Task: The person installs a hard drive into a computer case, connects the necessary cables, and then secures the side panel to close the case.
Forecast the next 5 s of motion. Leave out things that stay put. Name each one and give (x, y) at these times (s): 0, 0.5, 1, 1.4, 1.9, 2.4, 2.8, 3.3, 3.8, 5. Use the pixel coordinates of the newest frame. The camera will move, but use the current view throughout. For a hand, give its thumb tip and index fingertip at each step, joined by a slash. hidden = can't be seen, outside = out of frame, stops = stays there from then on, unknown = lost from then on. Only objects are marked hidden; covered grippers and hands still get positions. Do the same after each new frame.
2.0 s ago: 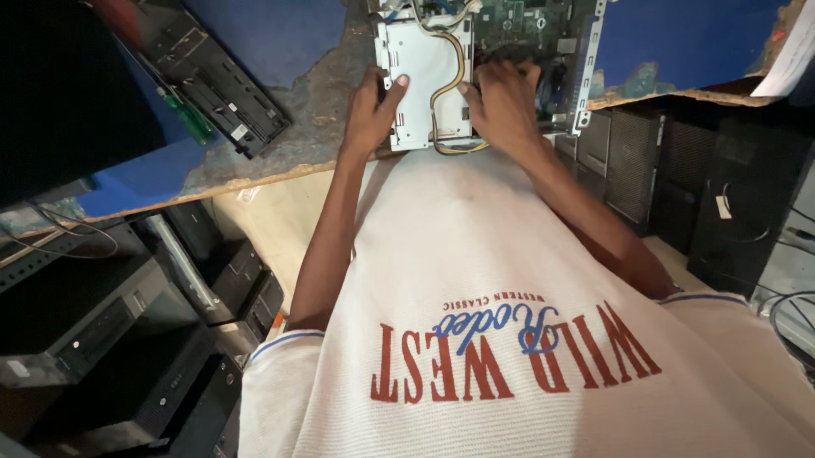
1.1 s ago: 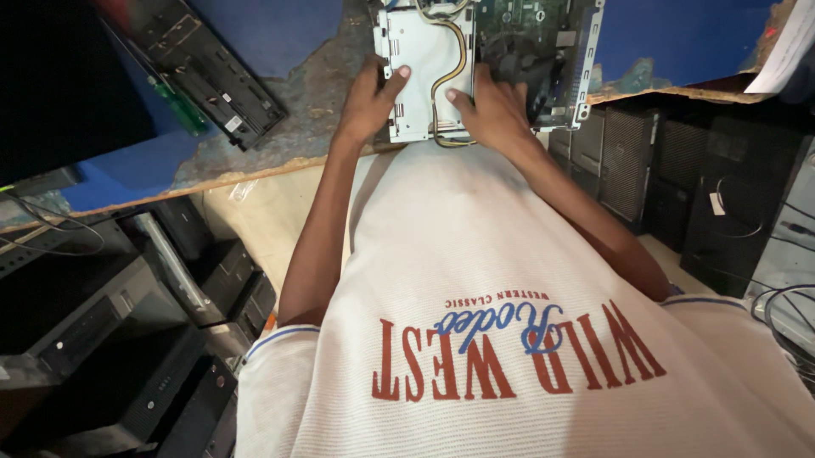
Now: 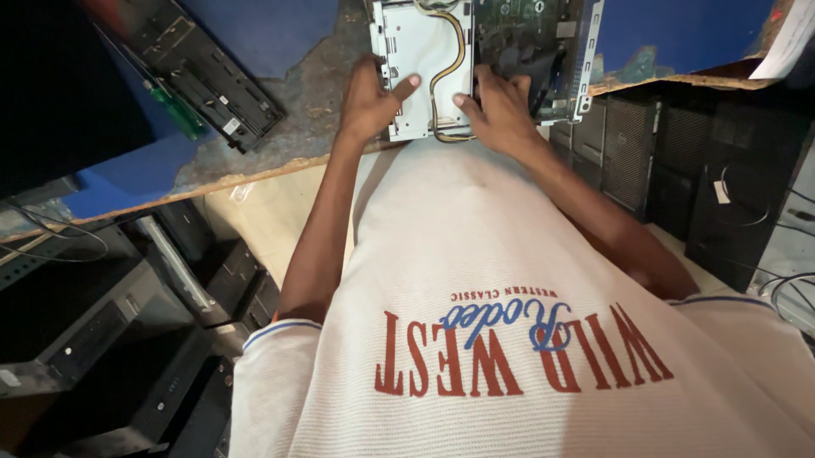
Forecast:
yellow and black power cable: (448, 71) (448, 71) (448, 71) (448, 71) (448, 71) (448, 71) (448, 71) (474, 66) (503, 59) (505, 68)
black plastic fan shroud: (525, 61) (525, 61) (526, 74) (525, 81) outside hidden hidden hidden hidden hidden
right hand: (457, 100)/(473, 78) (464, 106)/(484, 96) (563, 82)/(549, 69) (564, 86)/(548, 67) outside unknown

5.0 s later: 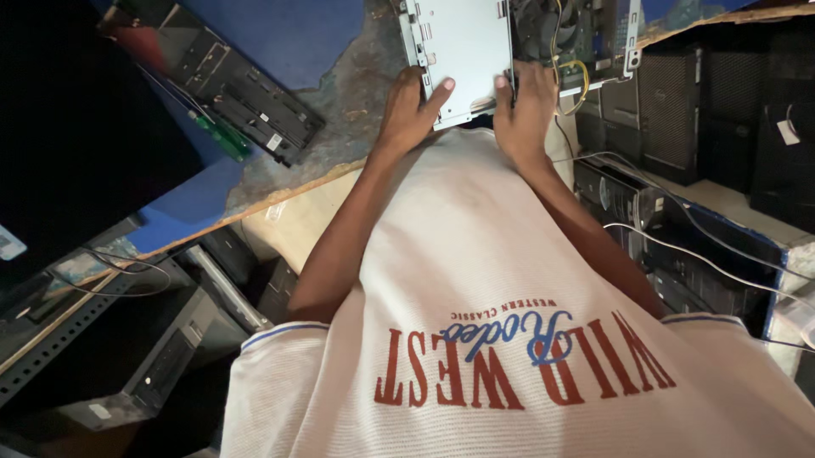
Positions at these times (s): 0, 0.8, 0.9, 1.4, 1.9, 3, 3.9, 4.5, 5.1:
silver metal drive cage: (463, 53) (461, 48) (462, 49) (460, 53) (463, 55) (455, 55) (461, 68) stops
left hand: (451, 84)/(434, 79) (449, 91)/(432, 60) (448, 89)/(433, 60) (447, 86)/(431, 69) (439, 73)/(430, 91) (424, 79)/(422, 93) (446, 145)/(427, 82) (456, 146)/(427, 81) (456, 144)/(417, 83)
right hand: (503, 79)/(509, 68) (504, 79)/(508, 55) (506, 84)/(506, 63) (507, 79)/(498, 48) (504, 63)/(508, 72) (496, 72)/(501, 75) (494, 130)/(516, 83) (496, 130)/(509, 94) (497, 129)/(514, 102)

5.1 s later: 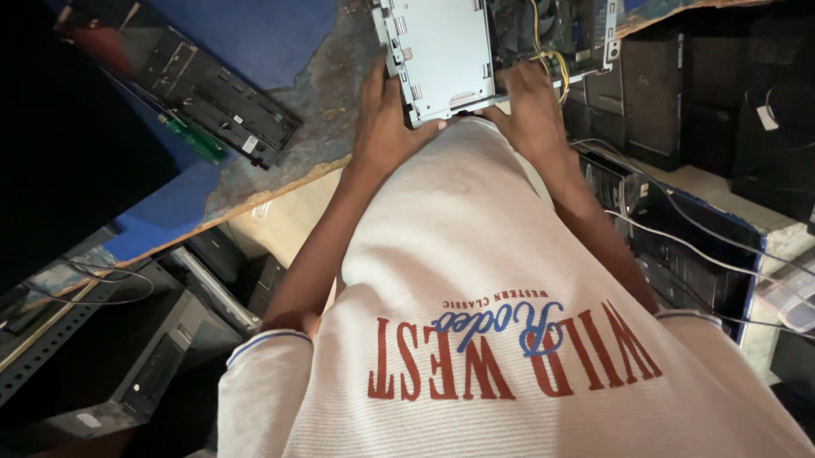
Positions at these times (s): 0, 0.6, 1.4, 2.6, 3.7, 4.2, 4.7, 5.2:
left hand: (440, 126)/(398, 63) (432, 127)/(406, 66) (416, 124)/(410, 76) (423, 83)/(406, 66) (375, 63)/(377, 70) (409, 13)/(385, 4) unknown
right hand: (482, 110)/(500, 80) (487, 107)/(491, 77) (491, 108)/(492, 73) (481, 92)/(486, 49) (478, 86)/(490, 61) (479, 60)/(493, 66) (476, 61)/(491, 69) (478, 63)/(496, 59)

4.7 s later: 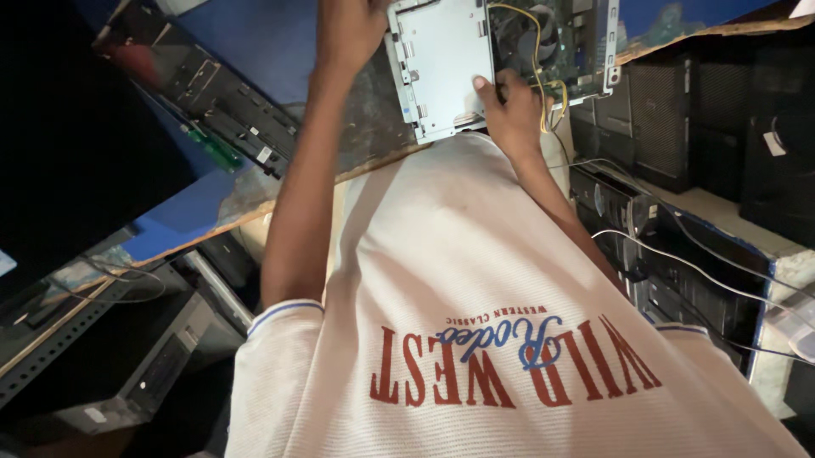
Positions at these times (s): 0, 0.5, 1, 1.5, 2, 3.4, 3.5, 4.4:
silver metal drive cage: (443, 66) (445, 65) (441, 57) (442, 65) (441, 60) (438, 55) stops
right hand: (477, 80)/(492, 88) (479, 82)/(496, 78) (473, 107)/(488, 73) (487, 115)/(492, 79) (476, 82)/(495, 66) (474, 84)/(482, 75) (476, 81)/(482, 73) (473, 84)/(488, 74)

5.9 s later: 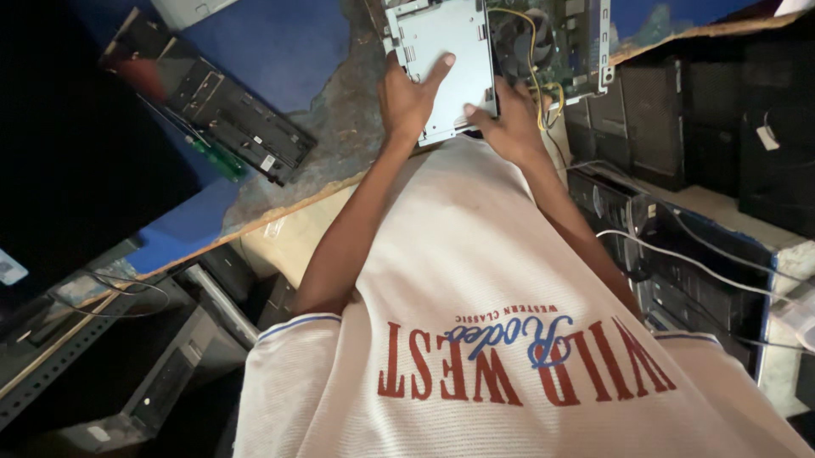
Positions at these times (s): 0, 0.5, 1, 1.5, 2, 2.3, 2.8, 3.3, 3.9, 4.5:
silver metal drive cage: (443, 67) (441, 73) (442, 75) (441, 74) (445, 67) (445, 59) (454, 55) (458, 35) (461, 31) (463, 30)
left hand: (450, 58)/(416, 52) (449, 61)/(419, 48) (448, 62)/(418, 55) (444, 63)/(418, 57) (449, 56)/(421, 55) (445, 56)/(420, 46) (456, 51)/(427, 39) (456, 35)/(424, 20) (464, 41)/(425, 25) (466, 43)/(425, 23)
right hand: (468, 110)/(483, 81) (474, 133)/(500, 103) (476, 136)/(500, 112) (477, 135)/(499, 112) (475, 131)/(503, 107) (496, 104)/(499, 93) outside outside outside/(510, 8) outside

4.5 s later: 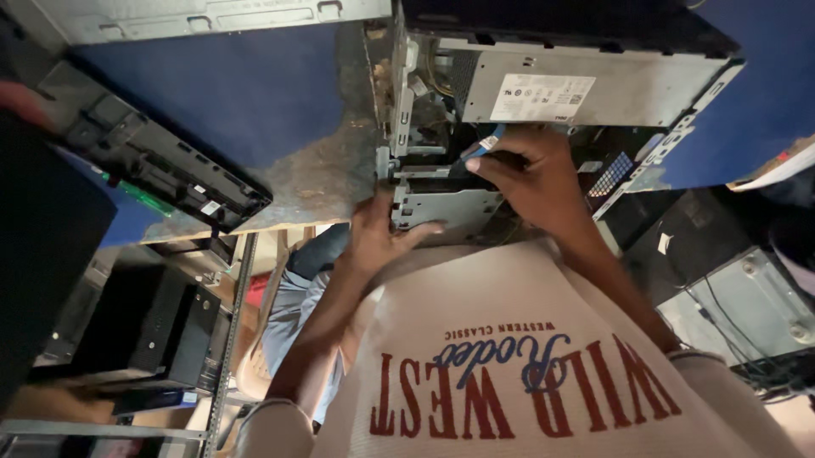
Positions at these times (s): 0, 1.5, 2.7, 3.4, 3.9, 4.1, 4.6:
left hand: (442, 228)/(405, 181) (436, 222)/(406, 188) (436, 220)/(401, 193) (436, 226)/(405, 196) stops
right hand: (470, 164)/(472, 156) (503, 161)/(504, 149) (495, 138)/(501, 128) (489, 128)/(488, 118) (495, 131)/(495, 119) (517, 137)/(518, 118) (530, 172)/(527, 154)

